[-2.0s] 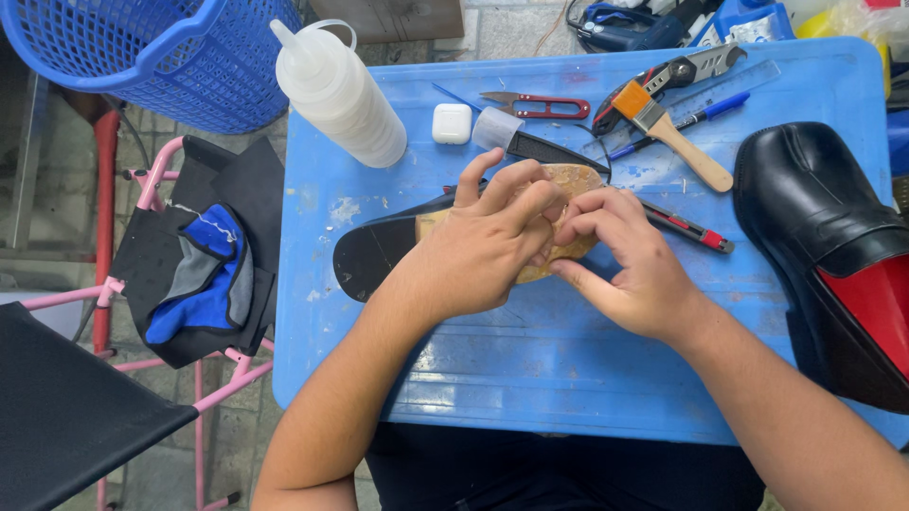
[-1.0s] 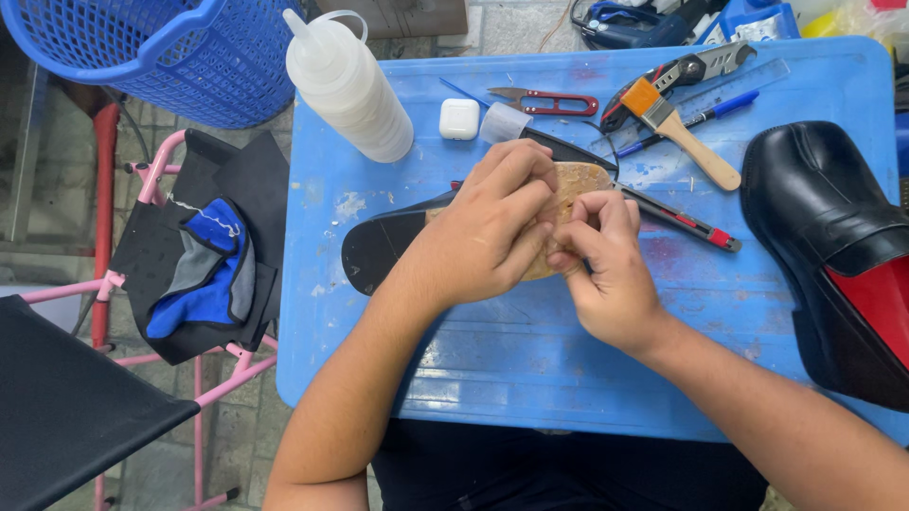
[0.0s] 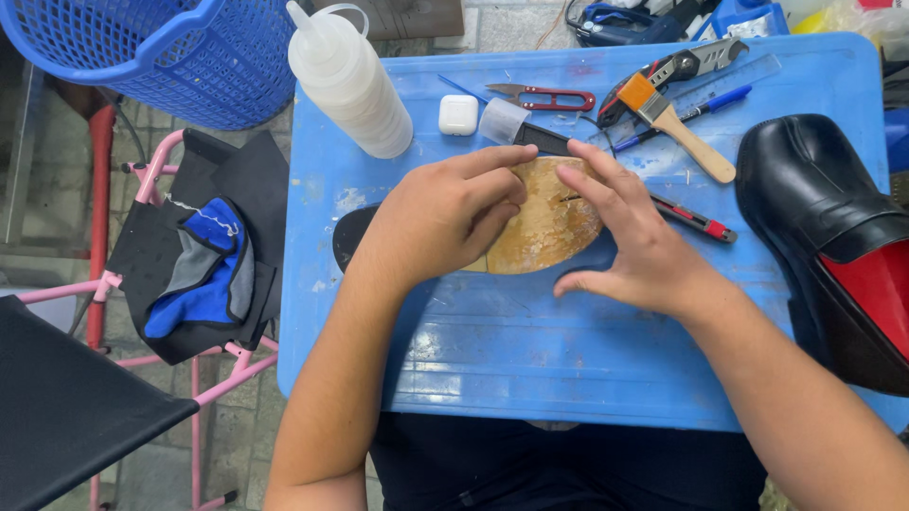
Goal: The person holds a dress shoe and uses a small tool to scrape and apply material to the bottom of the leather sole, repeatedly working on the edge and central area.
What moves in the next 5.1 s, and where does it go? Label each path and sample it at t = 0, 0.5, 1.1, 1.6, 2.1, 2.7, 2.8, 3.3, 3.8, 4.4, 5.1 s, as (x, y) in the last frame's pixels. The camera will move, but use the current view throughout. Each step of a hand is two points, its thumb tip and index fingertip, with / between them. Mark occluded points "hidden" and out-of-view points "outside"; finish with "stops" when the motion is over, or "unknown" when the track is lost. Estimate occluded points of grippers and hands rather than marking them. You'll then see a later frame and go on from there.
black dress shoe with scraped tan sole: (476, 221) (469, 243) (465, 242) (474, 228) (484, 222) (480, 220) (481, 220) (481, 204) stops
left hand: (513, 210)/(511, 203) (514, 298)/(506, 268) (517, 290)/(493, 261) (526, 278)/(500, 228) (500, 243)/(494, 224) (527, 261)/(519, 216) (525, 252)/(520, 202) (515, 242)/(509, 216) (523, 252)/(498, 212) (504, 244)/(504, 237) (518, 246)/(516, 239)
right hand: (561, 279)/(572, 164) (553, 306)/(570, 186) (544, 305)/(571, 195) (551, 298)/(583, 189) (556, 294)/(587, 184) (556, 291)/(586, 178) (556, 290)/(586, 180) (554, 283)/(587, 178) (557, 283)/(590, 177) (551, 286)/(591, 179) (533, 253)/(534, 237)

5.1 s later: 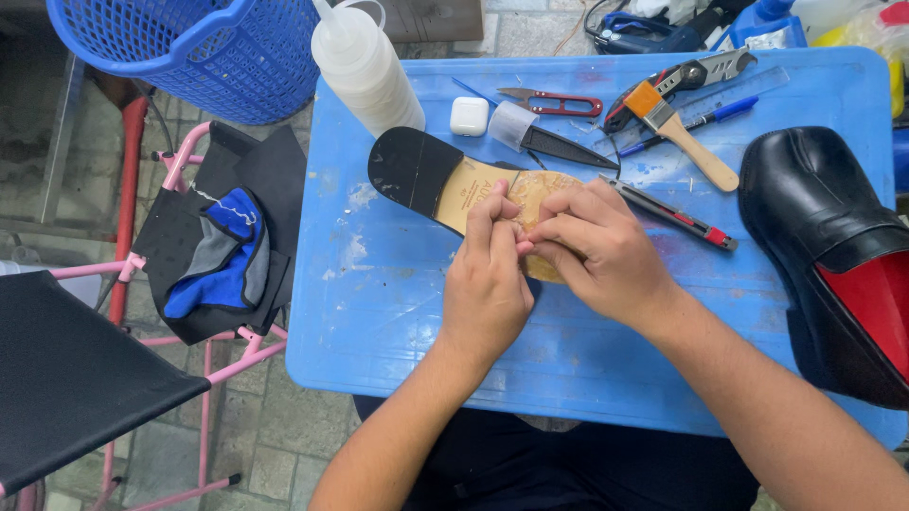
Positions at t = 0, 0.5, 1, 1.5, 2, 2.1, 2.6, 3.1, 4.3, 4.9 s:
left hand: (521, 242)/(519, 235) (537, 260)/(528, 234) (530, 272)/(533, 236) (534, 260)/(531, 247) (542, 263)/(537, 209) (506, 279)/(537, 176) (502, 276)/(510, 157) (503, 275)/(506, 157) (556, 248)/(556, 222) (556, 241)/(550, 235)
right hand: (534, 250)/(536, 234) (550, 244)/(550, 235) (573, 223)/(574, 227) (583, 238)/(574, 233) (560, 260)/(563, 243) (562, 259)/(565, 244) (555, 257)/(556, 235) (570, 250)/(555, 239) (572, 242)/(569, 234) (549, 263)/(556, 239)

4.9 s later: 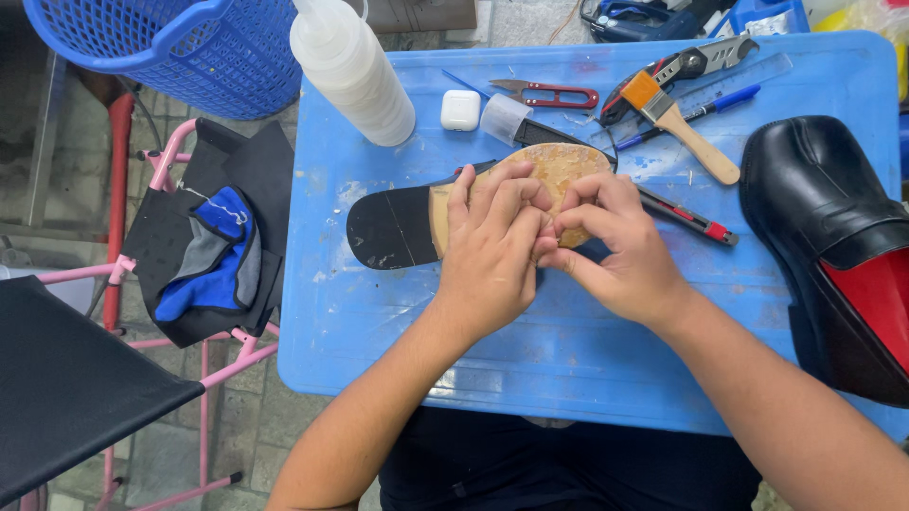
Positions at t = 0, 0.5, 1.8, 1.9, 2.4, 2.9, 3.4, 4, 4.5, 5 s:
left hand: (550, 240)/(543, 234) (531, 209)/(536, 194) (555, 245)/(562, 218) (552, 241)/(557, 214) (552, 230)/(551, 211) (536, 249)/(556, 231) (536, 243)/(557, 208) (529, 250)/(551, 203) (548, 214)/(545, 200) (527, 255)/(541, 237)
right hand: (543, 261)/(550, 237) (560, 252)/(557, 219) (571, 228)/(572, 222) (571, 230)/(571, 222) (563, 249)/(560, 225) (574, 247)/(571, 228) (569, 250)/(570, 234) (533, 258)/(550, 241) (544, 248)/(552, 243) (582, 216)/(581, 227)

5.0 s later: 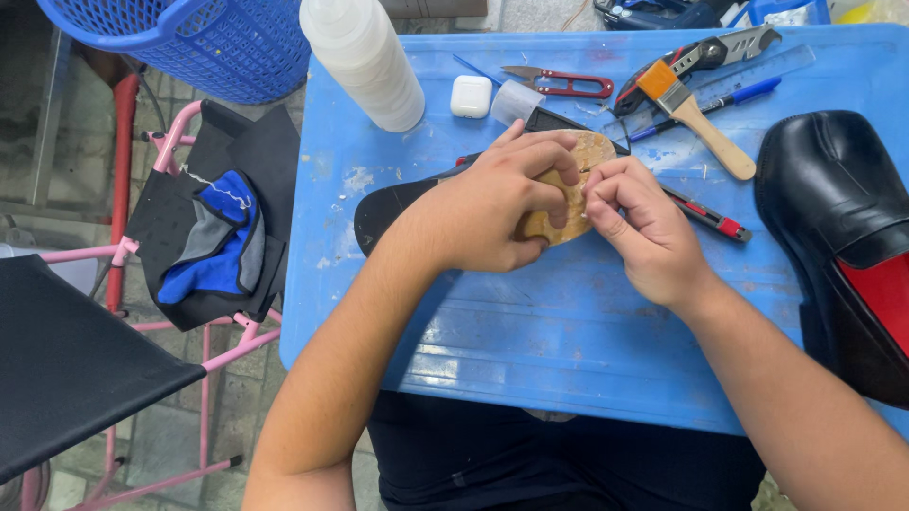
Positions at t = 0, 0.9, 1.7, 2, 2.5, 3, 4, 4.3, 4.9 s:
black dress shoe with scraped tan sole: (486, 197) (478, 214) (474, 213) (473, 213) (476, 213) (477, 215) (478, 209) (484, 198) (498, 199)
slim black and red utility knife: (689, 209) (689, 209) (623, 228) (603, 234) (611, 234) (608, 233) (673, 191) (745, 244) (745, 244)
left hand: (537, 247)/(553, 228) (506, 281)/(530, 162) (505, 279)/(520, 163) (506, 278)/(519, 164) (508, 278)/(521, 165) (507, 280)/(521, 170) (506, 268)/(526, 186) (514, 261)/(527, 183) (553, 253)/(551, 236)
right hand: (594, 207)/(592, 219) (586, 224)/(600, 165) (595, 237)/(597, 207) (577, 253)/(562, 228) (581, 251)/(558, 235) (577, 254)/(557, 242) (650, 175)/(645, 168) (586, 252)/(621, 141) (563, 264)/(623, 130)

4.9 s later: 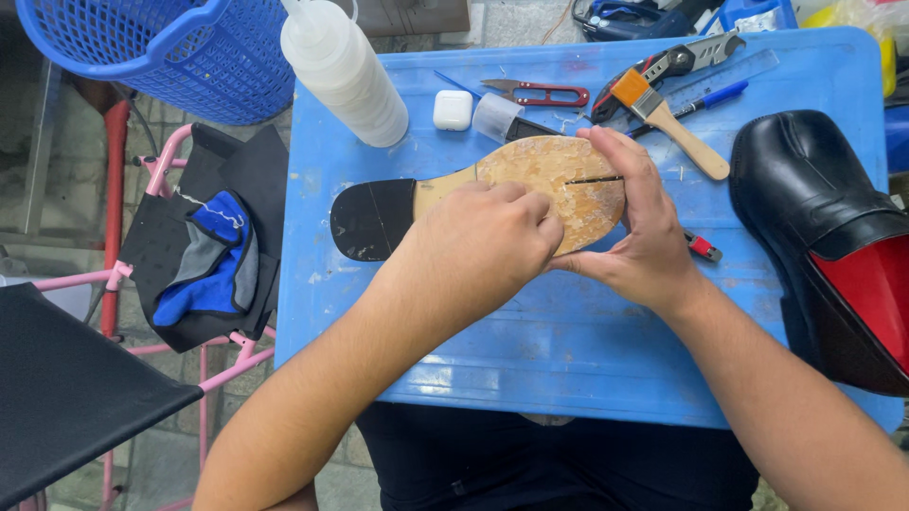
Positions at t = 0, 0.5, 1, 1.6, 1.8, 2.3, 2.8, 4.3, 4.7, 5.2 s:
left hand: (534, 255)/(531, 239) (535, 252)/(531, 249) (536, 263)/(534, 240) (530, 258)/(532, 235) (528, 255)/(532, 243) (531, 247)/(538, 219) (537, 224)/(533, 209) (544, 226)/(544, 193) (543, 227)/(550, 215) (540, 219)/(550, 206)
right hand: (546, 266)/(596, 134) (547, 253)/(595, 128) (548, 264)/(596, 131) (550, 260)/(597, 129) (551, 261)/(604, 120) (551, 255)/(582, 148) (543, 246)/(550, 205) (559, 224)/(564, 216) (562, 221)/(568, 220) (563, 216)/(570, 215)

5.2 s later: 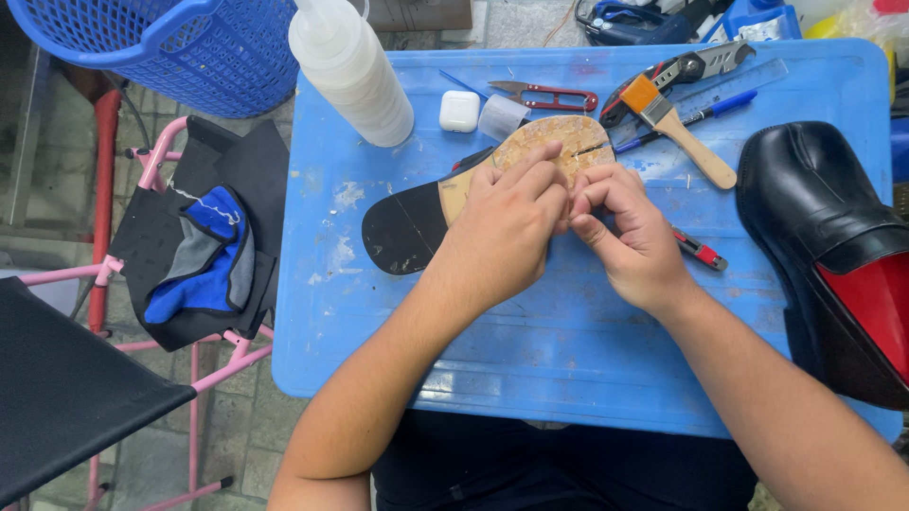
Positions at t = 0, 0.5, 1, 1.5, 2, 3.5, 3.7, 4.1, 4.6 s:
slim black and red utility knife: (680, 238) (680, 238) (680, 238) (680, 238) (680, 238) (665, 214) (690, 176) (618, 230) (612, 229)
left hand: (547, 223)/(557, 210) (553, 212)/(559, 199) (561, 173)/(550, 171) (529, 169)/(511, 156) (526, 165)/(500, 150) (549, 254)/(526, 184) (543, 253)/(529, 179) (506, 237)/(512, 158) (507, 235)/(512, 157)
right hand: (570, 219)/(577, 219) (584, 222)/(577, 205) (564, 242)/(566, 215) (566, 241)/(565, 229) (560, 253)/(553, 238) (641, 207)/(655, 185) (667, 176)/(672, 168) (580, 239)/(578, 213) (572, 235)/(570, 212)

